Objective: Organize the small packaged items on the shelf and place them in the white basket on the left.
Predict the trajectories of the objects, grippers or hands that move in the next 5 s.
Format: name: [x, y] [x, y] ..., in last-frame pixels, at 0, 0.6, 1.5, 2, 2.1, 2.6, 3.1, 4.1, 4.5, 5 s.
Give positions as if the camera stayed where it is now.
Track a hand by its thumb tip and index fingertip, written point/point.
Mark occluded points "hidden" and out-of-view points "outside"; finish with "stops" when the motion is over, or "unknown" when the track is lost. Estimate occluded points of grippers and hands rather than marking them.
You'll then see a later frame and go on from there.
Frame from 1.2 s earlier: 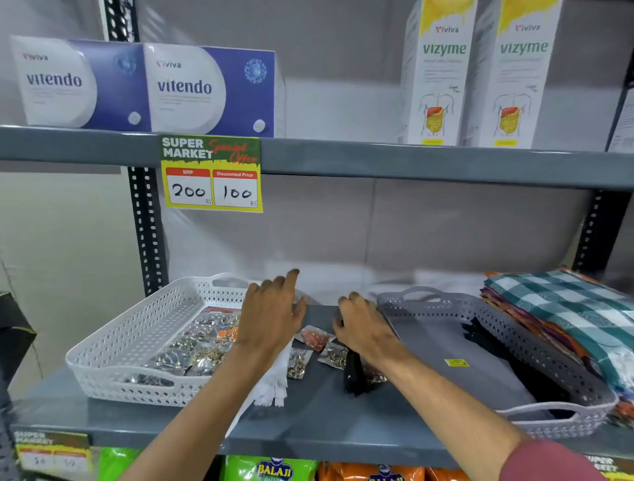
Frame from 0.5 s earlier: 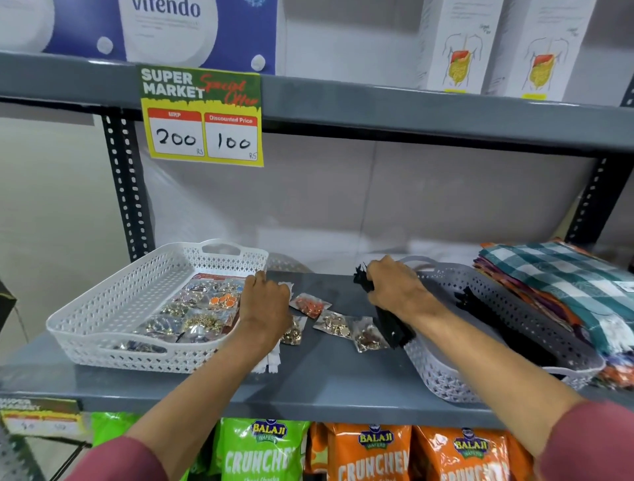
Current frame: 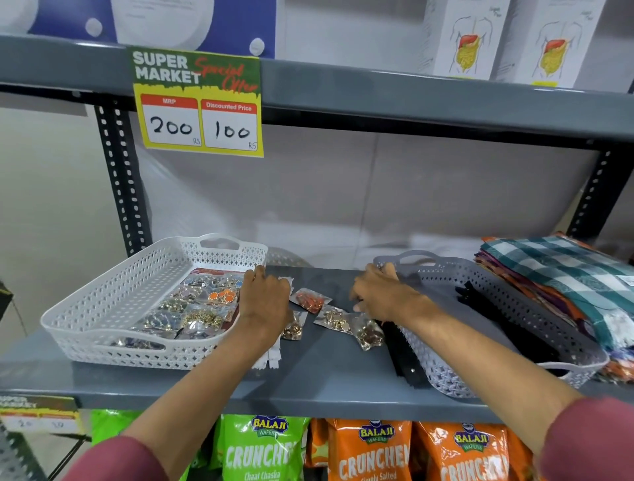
bundle of white strips: [270, 349] [269, 324] [377, 343] [372, 345] stops
small packet of orange beads: [310, 300] [310, 300] [310, 300] [310, 300] [310, 300] [310, 300] [308, 291] [304, 273] [255, 251] [232, 279]
small packet of gold buttons: [334, 319] [334, 319] [334, 319] [334, 319] [334, 319] [333, 306] [292, 325] [277, 279] [202, 248] [193, 279]
small packet of copper and gold buttons: [368, 332] [327, 330] [310, 335] stops
left hand: [285, 304]/[272, 289] [295, 266]/[268, 264] [385, 304]/[363, 295] [315, 302]/[301, 294] [316, 318]/[302, 311] [275, 311]/[282, 299] [271, 289]/[270, 279] [267, 260]/[266, 261] [180, 237]/[197, 242] [193, 267]/[200, 269]
right hand: [357, 309]/[360, 306] [322, 311]/[322, 305] [397, 278]/[398, 281] [348, 282]/[342, 282] [337, 302]/[338, 296] [329, 293]/[334, 287] [290, 316]/[289, 306] [300, 260]/[303, 261] [252, 243]/[253, 238] [231, 272]/[226, 267]

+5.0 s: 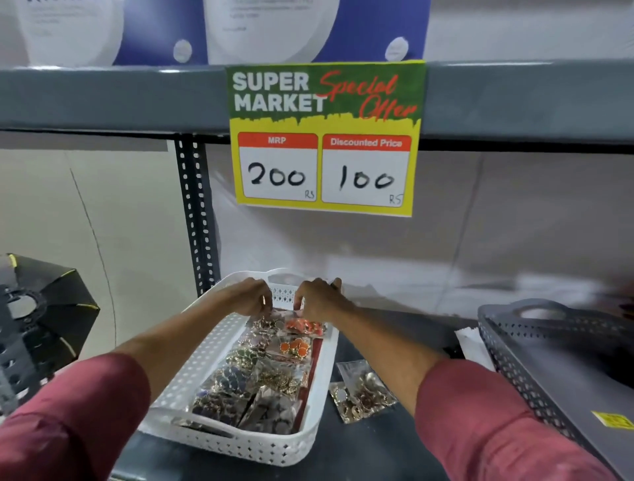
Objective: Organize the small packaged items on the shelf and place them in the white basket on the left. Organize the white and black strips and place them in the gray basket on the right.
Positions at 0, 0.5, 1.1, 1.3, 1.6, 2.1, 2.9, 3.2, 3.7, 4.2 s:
bundle of white strips: [475, 349] [475, 349] [475, 349] [475, 349] [475, 349] [475, 349] [475, 349] [475, 349] [425, 412] [429, 395]
bundle of black strips: [564, 467] [564, 467] [564, 467] [564, 467] [564, 467] [564, 467] [564, 467] [564, 467] [517, 436] [622, 451]
small packet of gold buttons: [263, 324] [277, 329] [277, 329] [277, 329] [277, 329] hidden hidden hidden hidden hidden
small packet of copper and gold buttons: [368, 386] [368, 386] [433, 354] [440, 352] [378, 298] [291, 334] hidden hidden hidden hidden
small packet of silver and gold ornaments: [346, 403] [346, 403] [351, 399] [358, 398] [315, 285] [255, 326] hidden hidden hidden hidden
left hand: [262, 308]/[268, 310] [330, 313]/[331, 320] [364, 409]/[382, 387] [379, 390]/[380, 376] [313, 278]/[305, 278] [247, 320]/[231, 328] [473, 351]/[457, 373] [475, 389]/[479, 404] [454, 379]/[434, 374] [457, 340]/[442, 350]
right hand: [302, 316]/[297, 310] [356, 343]/[357, 339] [434, 337]/[438, 333] [441, 331]/[447, 330] [393, 296]/[398, 293] [308, 327]/[309, 327] [509, 349]/[496, 346] [502, 381]/[483, 367] [495, 391]/[479, 370] [531, 392]/[573, 385]

